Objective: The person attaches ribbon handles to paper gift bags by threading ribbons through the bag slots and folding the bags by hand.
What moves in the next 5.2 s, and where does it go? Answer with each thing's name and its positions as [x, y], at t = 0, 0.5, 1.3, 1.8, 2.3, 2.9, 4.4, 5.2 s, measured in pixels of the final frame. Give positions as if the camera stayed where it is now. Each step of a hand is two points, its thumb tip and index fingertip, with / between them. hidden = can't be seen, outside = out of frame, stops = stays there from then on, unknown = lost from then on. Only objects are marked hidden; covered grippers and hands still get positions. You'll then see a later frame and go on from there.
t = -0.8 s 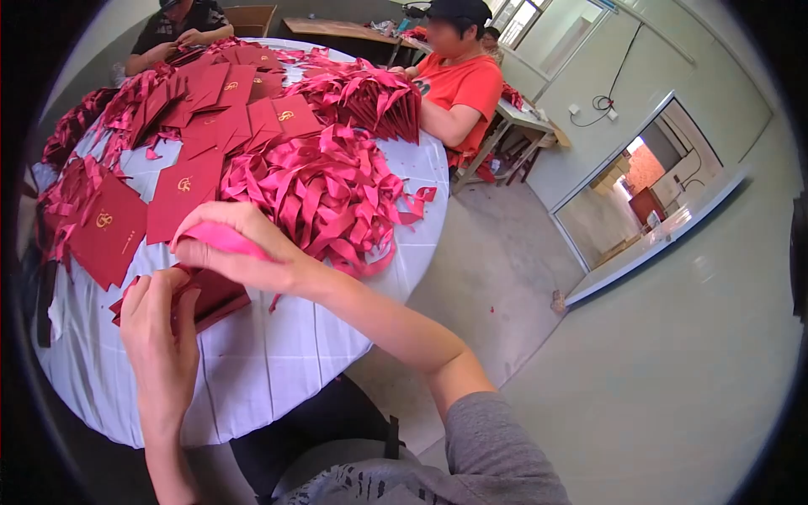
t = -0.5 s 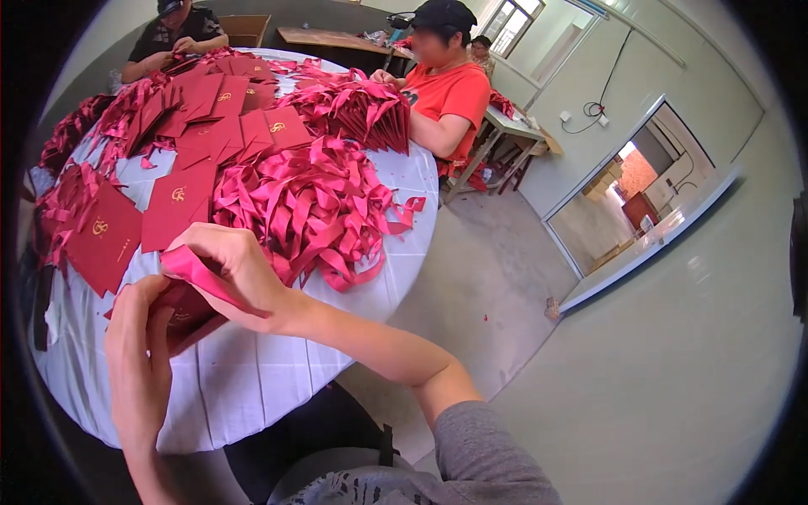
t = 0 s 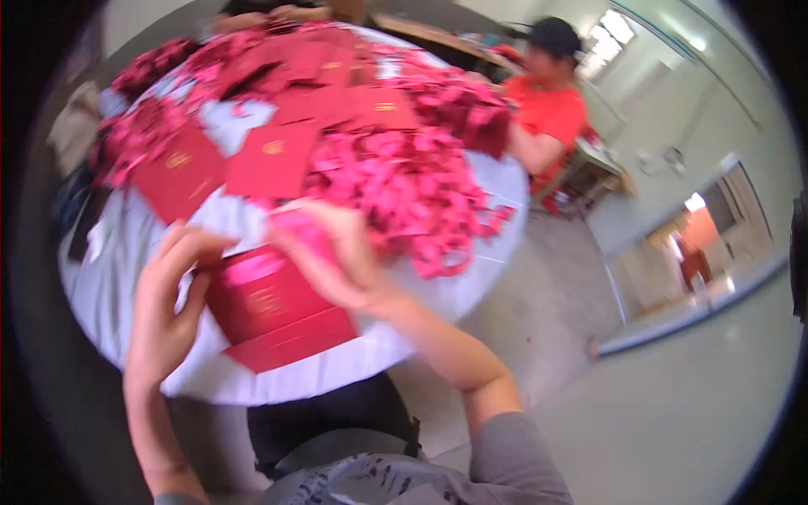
red paper gift bag with gold logo: [275, 307] [276, 308] [270, 335] [251, 339] [270, 347] [274, 344] [265, 354] [154, 290]
pink satin ribbon: [280, 246] [290, 251] [262, 275] [243, 292] [243, 301] [255, 303] [221, 301] [177, 229]
left hand: [190, 283]/[208, 241] [217, 247]/[238, 278] [222, 255]/[212, 239] [306, 395]/[279, 321] [316, 408]/[299, 331] [316, 407]/[301, 328] [293, 413]/[289, 330] [129, 359]/[116, 338]
right hand: [269, 236]/[266, 223] [288, 217]/[291, 225] [276, 204]/[289, 222] [249, 230]/[259, 228] [210, 271]/[234, 274] [242, 255]/[252, 245] [211, 291]/[230, 281] [240, 262]/[248, 257]

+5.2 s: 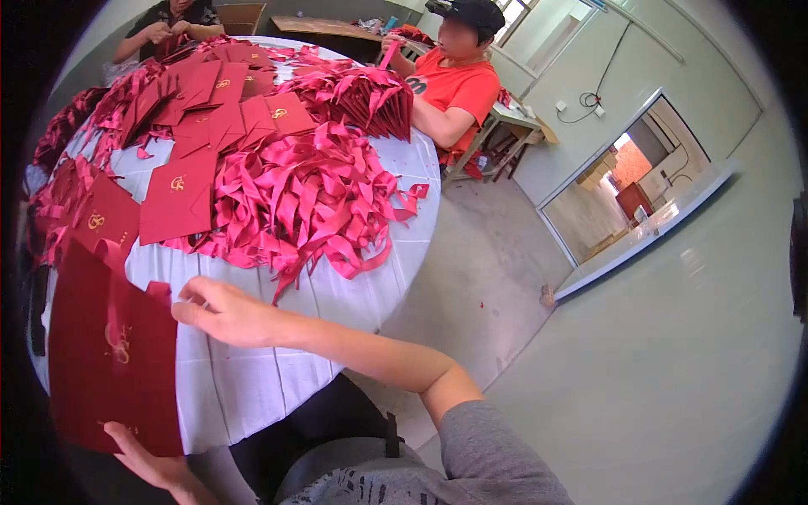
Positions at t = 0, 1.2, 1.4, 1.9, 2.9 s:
red paper gift bag with gold logo: [116, 353] [181, 319] [174, 325] [181, 315] [167, 271]
pink satin ribbon: [121, 288] [121, 292] [115, 288] [180, 255] [154, 194]
left hand: [116, 427]/[100, 410] [107, 292]/[121, 265] [71, 226]/[77, 208] [143, 321]/[143, 291] [126, 277]/[118, 264]
right hand: [180, 306]/[187, 299] [218, 275]/[213, 227] [211, 279]/[200, 233] [213, 277]/[184, 267] [287, 220]/[276, 217]

